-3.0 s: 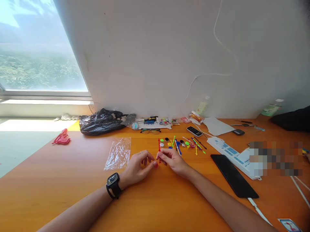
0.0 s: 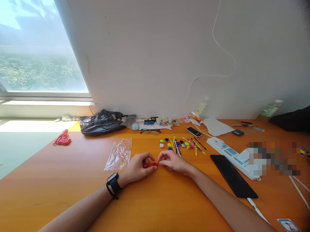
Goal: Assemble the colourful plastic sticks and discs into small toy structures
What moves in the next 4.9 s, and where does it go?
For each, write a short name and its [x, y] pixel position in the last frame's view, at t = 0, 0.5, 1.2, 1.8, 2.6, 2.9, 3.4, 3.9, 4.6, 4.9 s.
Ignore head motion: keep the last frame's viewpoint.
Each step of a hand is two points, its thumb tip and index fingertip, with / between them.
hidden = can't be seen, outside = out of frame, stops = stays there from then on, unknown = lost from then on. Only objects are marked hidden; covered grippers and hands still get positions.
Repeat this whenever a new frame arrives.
red plastic stick: [154, 163] [153, 157] [157, 162] [157, 164] [155, 164] [155, 164] [155, 164] [155, 164] [147, 152] [139, 149]
red plastic disc: [155, 165] [154, 158] [157, 163] [156, 165] [155, 164] [155, 164] [155, 164] [155, 164] [147, 153] [139, 149]
left hand: [158, 167]/[155, 164] [156, 162]/[155, 157] [156, 164]/[157, 166] [155, 166]/[153, 166] [141, 147]/[144, 149] [142, 147]/[144, 150] [144, 147]/[145, 151] [148, 151]/[149, 157] [147, 154]/[144, 162] [141, 150]/[135, 156]
right hand: [157, 163]/[159, 162] [159, 157]/[159, 157] [158, 160]/[158, 160] [158, 164]/[159, 165] [166, 142]/[176, 162] [167, 141]/[176, 161] [163, 146]/[171, 161] [156, 167]/[154, 150] [160, 154]/[158, 150] [163, 152]/[161, 145]

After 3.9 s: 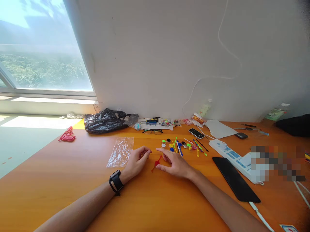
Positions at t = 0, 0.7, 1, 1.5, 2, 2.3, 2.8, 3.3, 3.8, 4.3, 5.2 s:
red plastic stick: [157, 164] [149, 152] [141, 148] stops
red plastic disc: [157, 164] [149, 152] [141, 149] stops
white plastic disc: [163, 146] [163, 146] [163, 146] [163, 146] [161, 149] [155, 159] [154, 163] [156, 165] stops
white plastic stick: hidden hidden hidden hidden hidden hidden hidden [179, 151] [179, 150] [178, 149] [174, 142]
left hand: [150, 151]/[151, 156] [149, 154]/[145, 161] [143, 149]/[137, 155] [143, 150]/[138, 156] [144, 149]/[141, 155] [154, 159]/[157, 159] [154, 164]/[155, 166] [157, 167]/[158, 169] [158, 168]/[159, 167] [157, 168]/[160, 167] [154, 161]/[156, 154]
right hand: [158, 166]/[156, 150] [162, 154]/[160, 150] [165, 152]/[163, 145] [163, 155]/[160, 147] [162, 157]/[158, 151] [159, 168]/[153, 165] [167, 149]/[167, 153] [180, 147]/[181, 151] [179, 146]/[180, 148] [175, 145]/[177, 147] [172, 142]/[173, 141]

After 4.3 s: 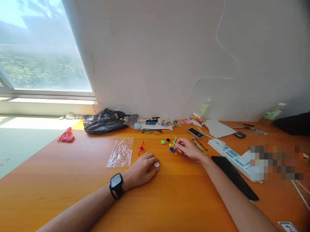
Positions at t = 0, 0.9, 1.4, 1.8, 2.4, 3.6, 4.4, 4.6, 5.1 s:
white plastic stick: [177, 148] [173, 141] [157, 157] [156, 162] [157, 163] [158, 163] [159, 164] [158, 164] [157, 166]
left hand: [157, 167]/[160, 166] [154, 160]/[155, 153] [153, 158]/[155, 159] [153, 161]/[155, 159] [153, 164]/[157, 159] [154, 163]/[156, 164] [154, 164]/[156, 165] [155, 161]/[157, 163] [144, 148]/[149, 151]
right hand: [174, 144]/[177, 147] [172, 141]/[172, 141] [157, 158]/[159, 158] [154, 162]/[160, 163] [156, 164]/[161, 164] [156, 165]/[161, 164] [159, 154]/[165, 162] [163, 155]/[164, 160] [171, 151]/[179, 174]

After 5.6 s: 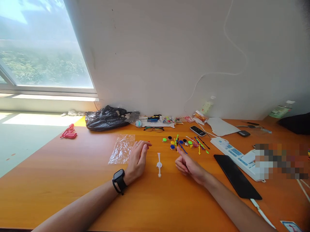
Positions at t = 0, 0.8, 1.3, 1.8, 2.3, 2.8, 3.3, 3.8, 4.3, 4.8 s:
white plastic disc: [159, 165] [159, 165] [159, 165] [159, 165] [154, 158] [147, 149] stops
white plastic stick: [159, 165] [159, 165] [159, 165] [161, 165] [156, 157] [148, 148] [147, 149] stops
left hand: [146, 145]/[151, 148] [154, 153]/[157, 152] [165, 177]/[165, 156] [164, 175]/[165, 161] [156, 158]/[157, 159] [149, 149]/[147, 151] [149, 149]/[147, 145] [148, 147]/[147, 144] [149, 147]/[151, 142] [165, 182]/[164, 184]
right hand: [175, 148]/[186, 170] [177, 146]/[184, 163] [176, 147]/[182, 163] [176, 147]/[181, 163] [175, 147]/[181, 163] [174, 148]/[180, 164] [173, 150]/[179, 165] [173, 150]/[179, 165] [178, 146]/[179, 153] [183, 149]/[183, 147]

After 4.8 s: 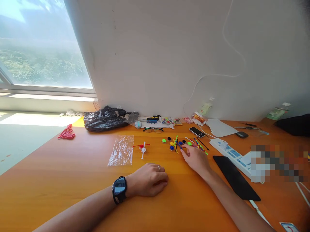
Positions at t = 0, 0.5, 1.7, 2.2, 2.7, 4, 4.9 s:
blue plastic stick: [181, 148] [181, 147] [178, 150] [174, 150] [170, 152] [161, 166] [162, 167]
blue plastic disc: [172, 148] [172, 148] hidden hidden [160, 168] stops
left hand: [165, 184]/[163, 186] [165, 180]/[164, 181] [161, 170]/[160, 171] [152, 164]/[153, 167] [162, 169]/[163, 167] [156, 169]/[160, 169] [161, 170]/[157, 176]
right hand: [183, 150]/[182, 148] [184, 148]/[184, 151] [180, 148]/[181, 152] [177, 150]/[177, 154] [173, 153]/[172, 151] [162, 166]/[164, 168] [162, 168]/[164, 171]

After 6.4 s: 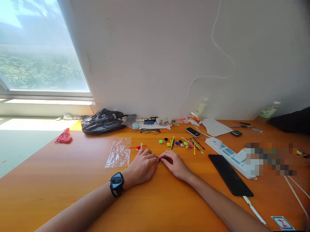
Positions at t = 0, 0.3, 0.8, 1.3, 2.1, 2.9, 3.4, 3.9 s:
left hand: [155, 165]/[157, 166] [156, 165]/[156, 166] [154, 162]/[160, 156] [148, 152]/[152, 149] [157, 168]/[160, 153] [159, 178]/[154, 142] [158, 172]/[155, 144] [145, 152]/[146, 141]
right hand: [161, 158]/[159, 161] [162, 158]/[160, 161] [163, 153]/[162, 155] [175, 144]/[181, 162] [170, 147]/[171, 158] [163, 177]/[162, 147] [162, 174]/[162, 147] [163, 164]/[165, 166]

